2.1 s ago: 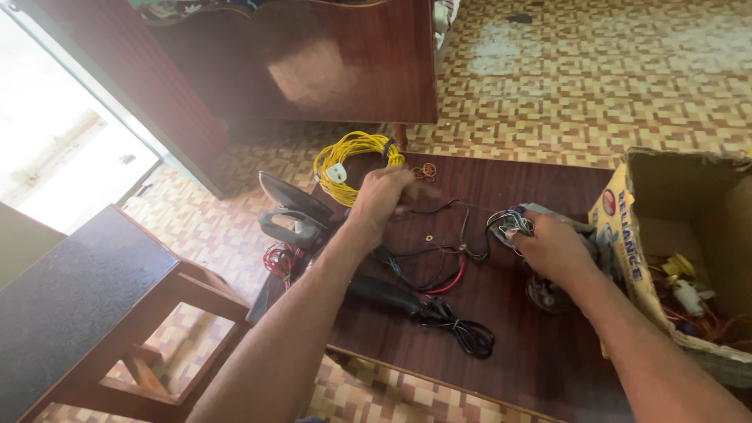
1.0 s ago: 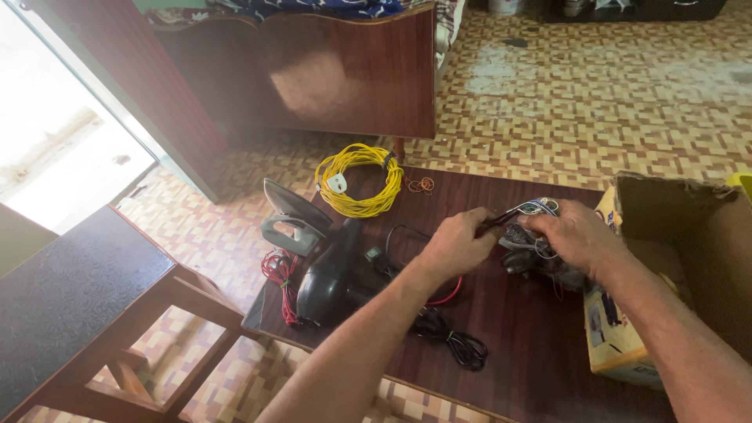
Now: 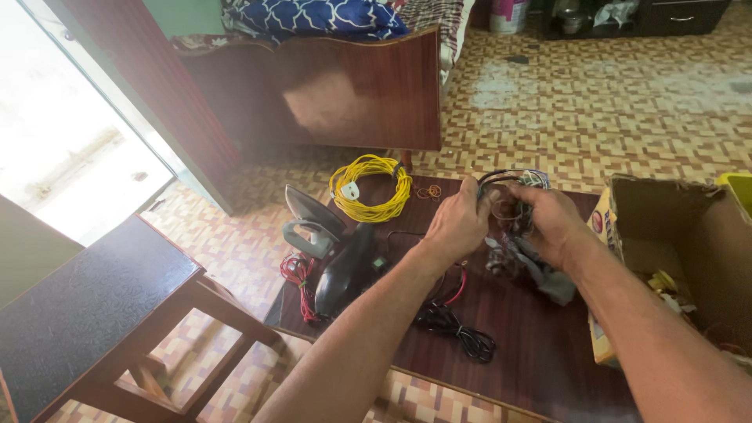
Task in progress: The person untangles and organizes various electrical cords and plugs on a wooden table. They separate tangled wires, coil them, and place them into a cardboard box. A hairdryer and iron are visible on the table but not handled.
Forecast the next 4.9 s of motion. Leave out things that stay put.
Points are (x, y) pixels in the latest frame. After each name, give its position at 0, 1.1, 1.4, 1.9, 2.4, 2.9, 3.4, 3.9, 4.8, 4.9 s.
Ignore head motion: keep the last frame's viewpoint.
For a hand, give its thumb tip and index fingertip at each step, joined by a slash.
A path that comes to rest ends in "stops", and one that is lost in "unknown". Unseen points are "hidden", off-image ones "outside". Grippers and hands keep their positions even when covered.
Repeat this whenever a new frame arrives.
bundle of black, red and multicolored wires: (517, 202) (486, 206) (487, 205) (494, 202) (494, 190) (478, 196) (475, 201) (468, 198) (525, 201) (533, 200)
grey cloth rag: (550, 277) (550, 277) (550, 277) (550, 277) (550, 277) (550, 277) (550, 277) (545, 224) (528, 240) (528, 240)
left hand: (493, 196)/(476, 193) (497, 232)/(465, 204) (490, 225)/(465, 207) (486, 204)/(479, 204) (498, 189)/(489, 192) (481, 186)/(488, 188) (476, 183)/(478, 191) (469, 180)/(469, 187) (519, 218)/(501, 172) (512, 214)/(489, 163)
right hand: (517, 187)/(505, 194) (481, 189)/(477, 190) (481, 196)/(476, 200) (486, 190)/(483, 196) (492, 189)/(485, 200) (486, 208)/(486, 188) (507, 211)/(500, 201) (554, 241)/(564, 224) (518, 193)/(515, 189) (523, 188)/(519, 185)

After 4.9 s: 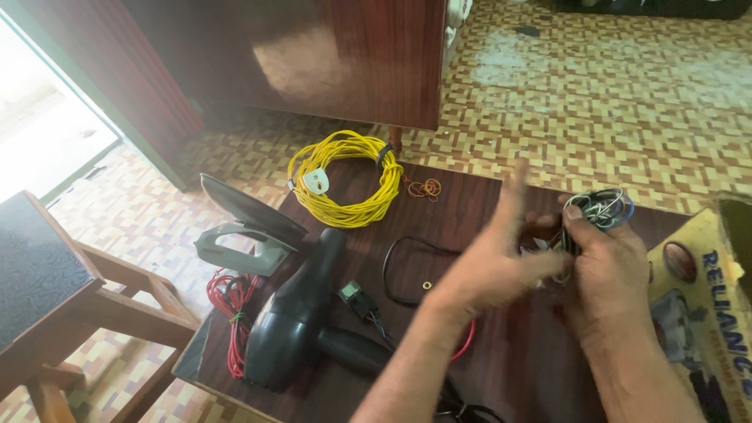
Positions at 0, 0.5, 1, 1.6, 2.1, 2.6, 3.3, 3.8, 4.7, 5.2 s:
bundle of black, red and multicolored wires: (584, 229) (578, 229) (591, 226) (605, 225) (610, 225) (541, 226) (540, 232) (551, 236) (534, 234) (566, 229)
left hand: (553, 251)/(518, 164) (496, 267)/(500, 217) (527, 273)/(510, 219) (540, 269)/(508, 255) (504, 247)/(501, 235) (513, 229)/(493, 231) (515, 224)/(494, 221) (496, 196)/(498, 216) (516, 202)/(507, 218) (508, 244)/(486, 235)
right hand: (570, 209)/(561, 202) (579, 198)/(569, 193) (597, 194)/(593, 188) (624, 186)/(609, 185) (616, 190)/(602, 191) (536, 213)/(536, 213) (532, 220)/(526, 224) (548, 218)/(544, 216) (516, 227)/(516, 232) (550, 207)/(555, 218)

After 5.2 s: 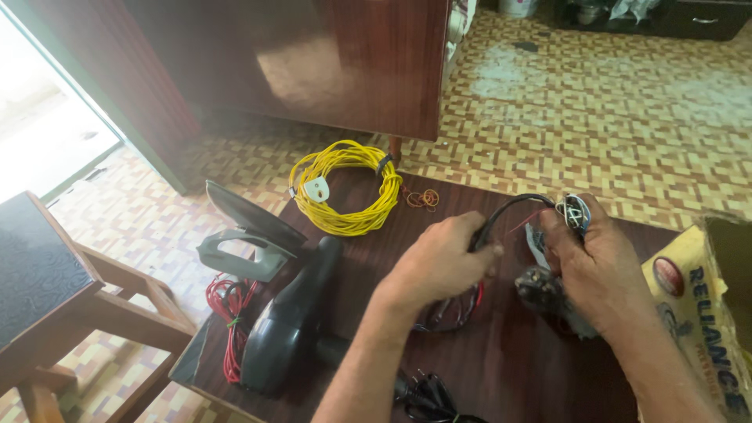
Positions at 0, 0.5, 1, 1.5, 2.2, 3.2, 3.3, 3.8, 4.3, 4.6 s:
bundle of black, red and multicolored wires: (562, 237) (592, 226) (602, 224) (586, 224) (571, 222) (540, 218) (537, 218) (584, 197) (660, 165) (669, 159)
left hand: (505, 251)/(483, 242) (494, 247)/(500, 228) (501, 246)/(509, 248) (511, 232)/(489, 179) (516, 230)/(522, 227) (517, 228)/(520, 210) (517, 226)/(515, 211) (538, 212)/(524, 213) (500, 255)/(500, 233) (470, 205)/(488, 174)
right hand: (546, 215)/(551, 226) (583, 194)/(568, 215) (605, 184)/(588, 206) (580, 189)/(566, 209) (567, 183)/(544, 199) (505, 190)/(511, 195) (498, 195)/(506, 201) (562, 159)/(561, 175) (650, 107)/(646, 127) (665, 92)/(661, 113)

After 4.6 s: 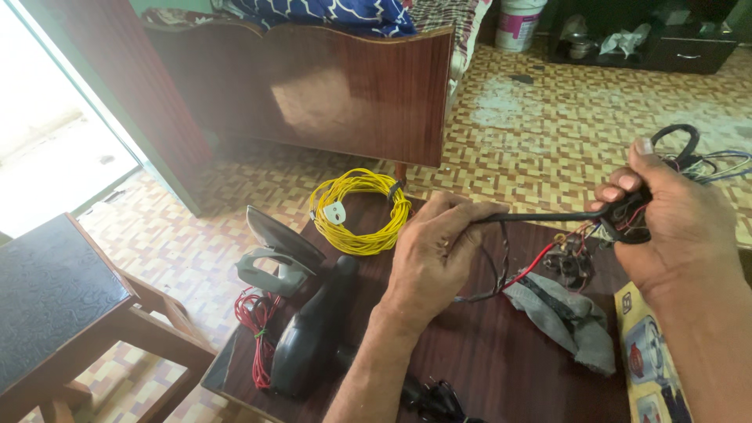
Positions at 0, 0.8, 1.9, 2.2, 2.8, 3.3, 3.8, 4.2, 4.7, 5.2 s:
bundle of black, red and multicolored wires: (640, 200) (639, 180) (533, 232) (540, 228) (562, 202) (579, 219) (575, 235) (567, 240) (601, 222) (588, 218)
left hand: (483, 233)/(497, 209) (496, 277)/(498, 257) (491, 220)/(470, 183) (524, 190)/(506, 152) (535, 315)/(492, 263) (523, 275)/(493, 270) (552, 252)/(529, 232) (550, 239)/(509, 201) (522, 216)/(514, 219) (511, 187)/(520, 192)
right hand: (638, 145)/(636, 161) (642, 114)/(639, 133) (483, 242)/(495, 222) (496, 244)/(521, 208) (524, 188)/(531, 187) (541, 215)/(564, 182) (563, 217)/(542, 246) (531, 262)/(529, 237) (559, 210)/(580, 236) (552, 196)/(556, 222)

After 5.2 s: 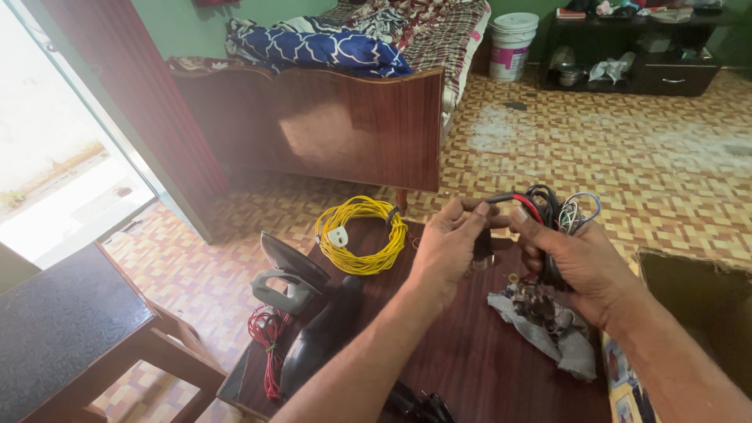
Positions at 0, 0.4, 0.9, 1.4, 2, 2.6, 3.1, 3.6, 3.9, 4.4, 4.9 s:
bundle of black, red and multicolored wires: (546, 229) (534, 231) (549, 237) (547, 236) (523, 235) (500, 244) (491, 253) (476, 262) (446, 262) (412, 255) (409, 255)
left hand: (483, 205)/(492, 209) (498, 216)/(509, 213) (518, 262)/(523, 248) (536, 279)/(538, 256) (525, 272)/(529, 260) (517, 266)/(498, 250) (505, 274)/(495, 263) (481, 273)/(478, 269) (461, 258)/(457, 266) (423, 252)/(421, 265) (416, 254)/(413, 265)
right hand: (514, 212)/(520, 234) (514, 211)/(505, 217) (514, 215)/(521, 229) (519, 215)/(507, 210) (490, 221)/(483, 208) (481, 226)/(473, 242) (469, 225)/(496, 236) (456, 221)/(480, 223) (453, 212)/(464, 210) (455, 256)/(456, 250) (430, 245)/(433, 236)

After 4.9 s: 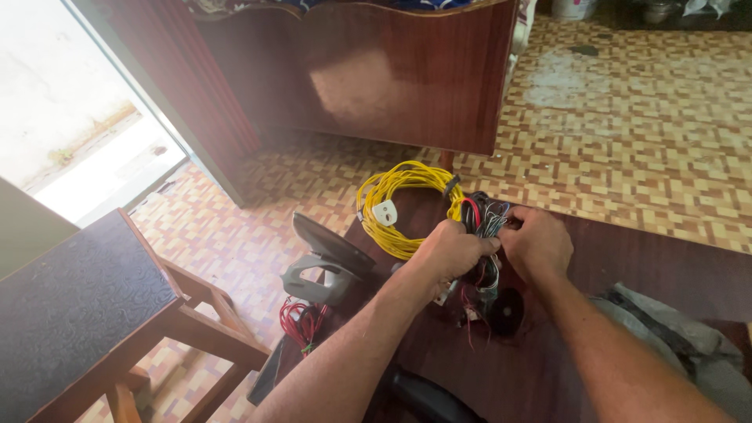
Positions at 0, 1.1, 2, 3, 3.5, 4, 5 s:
bundle of black, red and multicolored wires: (482, 244) (527, 260) (559, 296) (579, 282) (601, 313) (594, 319) (562, 286)
yellow rubber band: hidden hidden (631, 304) (596, 313) (615, 330) (603, 325) (579, 315)
left hand: (493, 245)/(485, 257) (552, 260)/(544, 265) (585, 313)/(569, 304) (603, 301)/(590, 287) (631, 340)/(629, 301) (557, 337)/(561, 320) (577, 303)/(574, 282)
right hand: (504, 230)/(507, 218) (560, 260)/(557, 264) (623, 341)/(634, 278) (610, 336)/(627, 379) (652, 307)/(635, 300) (625, 299)/(611, 299) (658, 338)/(636, 333)

